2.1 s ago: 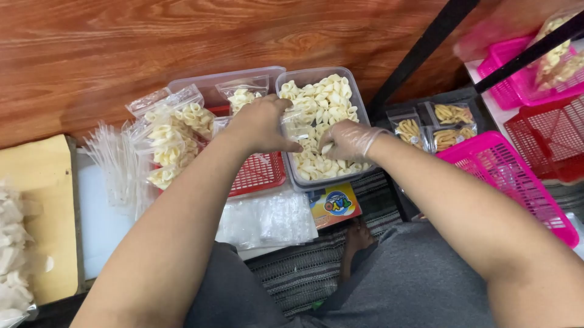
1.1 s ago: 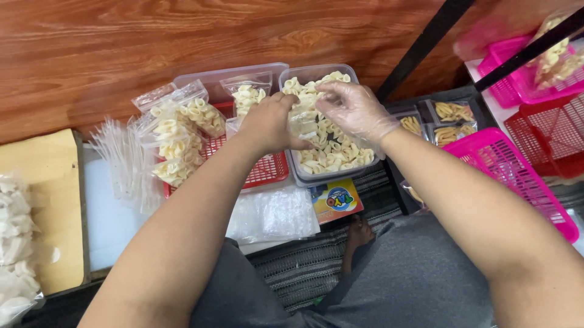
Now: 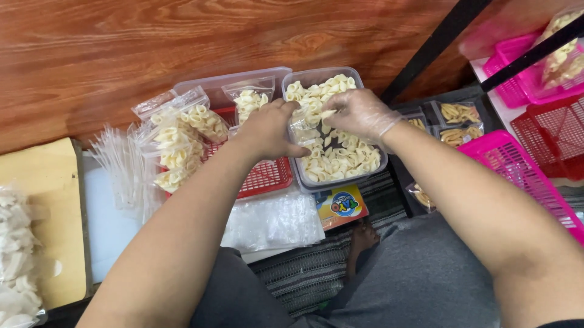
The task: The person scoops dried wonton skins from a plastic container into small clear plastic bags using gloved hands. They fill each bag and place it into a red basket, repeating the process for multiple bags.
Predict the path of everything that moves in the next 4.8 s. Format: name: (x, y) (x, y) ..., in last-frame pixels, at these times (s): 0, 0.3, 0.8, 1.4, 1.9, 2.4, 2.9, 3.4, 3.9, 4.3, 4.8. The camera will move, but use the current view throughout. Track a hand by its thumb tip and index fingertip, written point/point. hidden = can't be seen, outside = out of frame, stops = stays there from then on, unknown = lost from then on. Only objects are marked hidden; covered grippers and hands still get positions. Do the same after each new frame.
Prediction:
dried wonton piece: (327, 114) (316, 108) hidden hidden hidden hidden hidden hidden hidden hidden hidden
right hand: (324, 123)/(324, 111) (316, 115)/(312, 101) (326, 128)/(316, 113) (324, 153)/(318, 147) (327, 152)/(318, 145) (329, 152)/(318, 147) (331, 151)/(321, 149) (331, 142)/(329, 135) (312, 130)/(314, 116) (312, 130)/(307, 115) (319, 142)/(317, 131)

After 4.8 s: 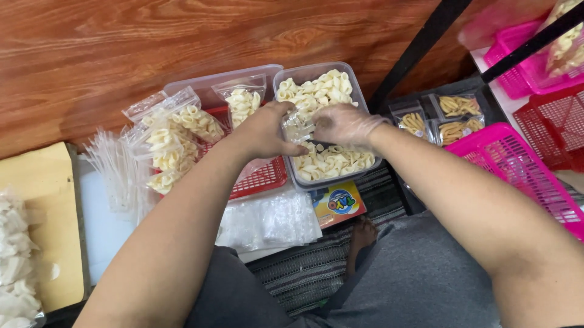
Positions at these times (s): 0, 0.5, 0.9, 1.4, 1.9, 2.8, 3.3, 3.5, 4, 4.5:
small clear plastic bag: (292, 131) (291, 133) (292, 134) (293, 133) (296, 135) (294, 136) (295, 134) (294, 133) (294, 116) (291, 109)
dried wonton piece: hidden hidden (311, 145) (321, 112) (308, 114) hidden hidden hidden hidden hidden
dried wonton piece: hidden hidden hidden hidden hidden hidden (324, 122) (323, 110) (311, 109) hidden
left hand: (304, 155)/(293, 110) (305, 155)/(293, 112) (304, 158)/(294, 113) (304, 157)/(294, 113) (304, 161)/(297, 115) (302, 160)/(296, 113) (304, 160)/(297, 112) (304, 158)/(297, 112) (306, 141)/(291, 97) (308, 129)/(301, 91)
right hand: (311, 140)/(310, 128) (317, 165)/(320, 159) (320, 157)/(313, 145) (314, 127)/(316, 106) (313, 115)/(309, 104) (335, 165)/(321, 159) (323, 134)/(313, 121) (311, 122)/(312, 101) (314, 103)/(306, 82) (323, 138)/(300, 120)

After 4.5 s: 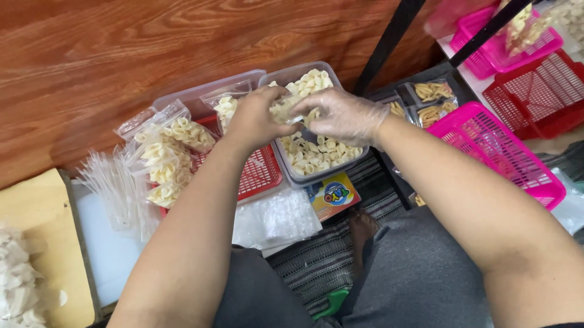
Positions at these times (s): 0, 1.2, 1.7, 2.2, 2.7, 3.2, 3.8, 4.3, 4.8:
small clear plastic bag: (281, 111) (284, 122) (268, 145) (258, 141) (258, 141) (258, 142) (258, 139) stops
left hand: (298, 129)/(288, 94) (296, 150)/(282, 97) (296, 153)/(277, 115) (284, 149)/(264, 107) (283, 147)/(265, 109) (282, 147)/(266, 112) (282, 146)/(265, 108) (285, 147)/(268, 103) (283, 149)/(267, 107)
right hand: (314, 135)/(291, 121) (313, 111)/(305, 98) (301, 143)/(289, 122) (305, 131)/(295, 124) (306, 132)/(299, 128) (313, 143)/(297, 133) (300, 107)/(295, 91) (289, 114)/(281, 90) (295, 151)/(291, 134)

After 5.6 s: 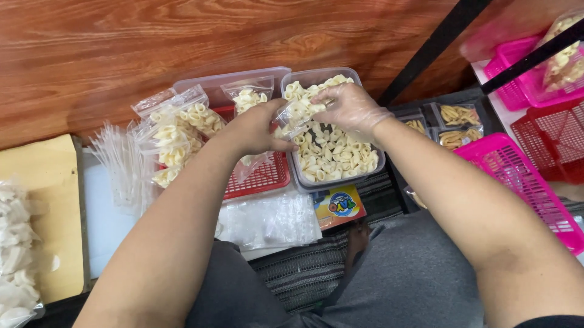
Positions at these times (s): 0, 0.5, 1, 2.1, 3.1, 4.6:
small clear plastic bag: (276, 134) (279, 134) (281, 141) (280, 144) stops
dried wonton piece: (317, 108) (298, 109) hidden hidden hidden hidden
right hand: (313, 119)/(313, 102) (297, 121)/(296, 95) (336, 131)/(334, 115) (333, 157)/(325, 142) (335, 159)/(325, 144) (316, 162)/(314, 148)

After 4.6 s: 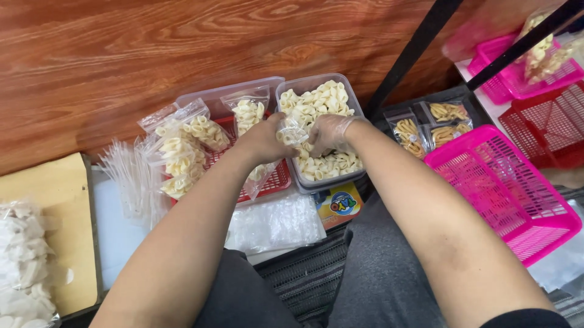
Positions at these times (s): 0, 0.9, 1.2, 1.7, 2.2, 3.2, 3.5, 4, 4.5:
small clear plastic bag: (278, 149) (280, 147) (280, 146) (279, 147) (281, 145) (288, 131) stops
left hand: (298, 155)/(283, 117) (298, 155)/(284, 116) (299, 154)/(285, 116) (298, 156)/(284, 116) (300, 155)/(285, 115) (313, 138)/(286, 103) (313, 139)/(288, 104) (312, 139)/(290, 101) (305, 138)/(287, 103)
right hand: (315, 163)/(313, 150) (311, 146)/(313, 132) (309, 146)/(311, 131) (316, 141)/(316, 127) (314, 127)/(317, 115) (303, 112)/(292, 98) (304, 99)/(303, 87) (300, 97)/(299, 102) (310, 76)/(307, 93)

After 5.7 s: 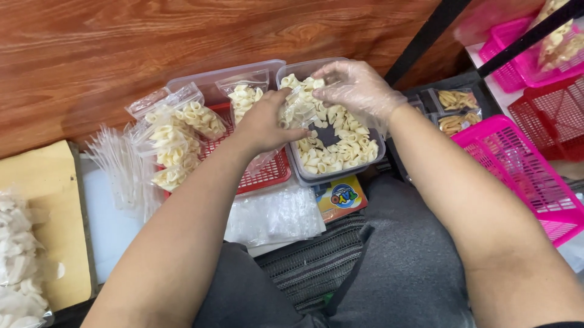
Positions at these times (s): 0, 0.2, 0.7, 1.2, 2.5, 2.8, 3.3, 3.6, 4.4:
small clear plastic bag: (289, 121) (288, 119) (284, 123) (293, 113) (274, 124) stops
dried wonton piece: (316, 84) (300, 91) hidden hidden hidden hidden hidden hidden hidden
dried wonton piece: hidden hidden hidden hidden hidden hidden (311, 130) (318, 115) hidden
left hand: (311, 135)/(291, 88) (309, 131)/(291, 88) (307, 129)/(305, 91) (281, 169)/(280, 105) (294, 144)/(286, 98) (297, 147)/(285, 100) (293, 149)/(283, 103) (293, 149)/(284, 105) (296, 143)/(287, 99)
right hand: (313, 96)/(312, 80) (310, 93)/(303, 78) (291, 124)/(290, 122) (313, 78)/(301, 81) (318, 97)/(310, 84) (303, 156)/(299, 145) (312, 144)/(303, 134) (318, 133)/(312, 116) (297, 88)/(294, 72)

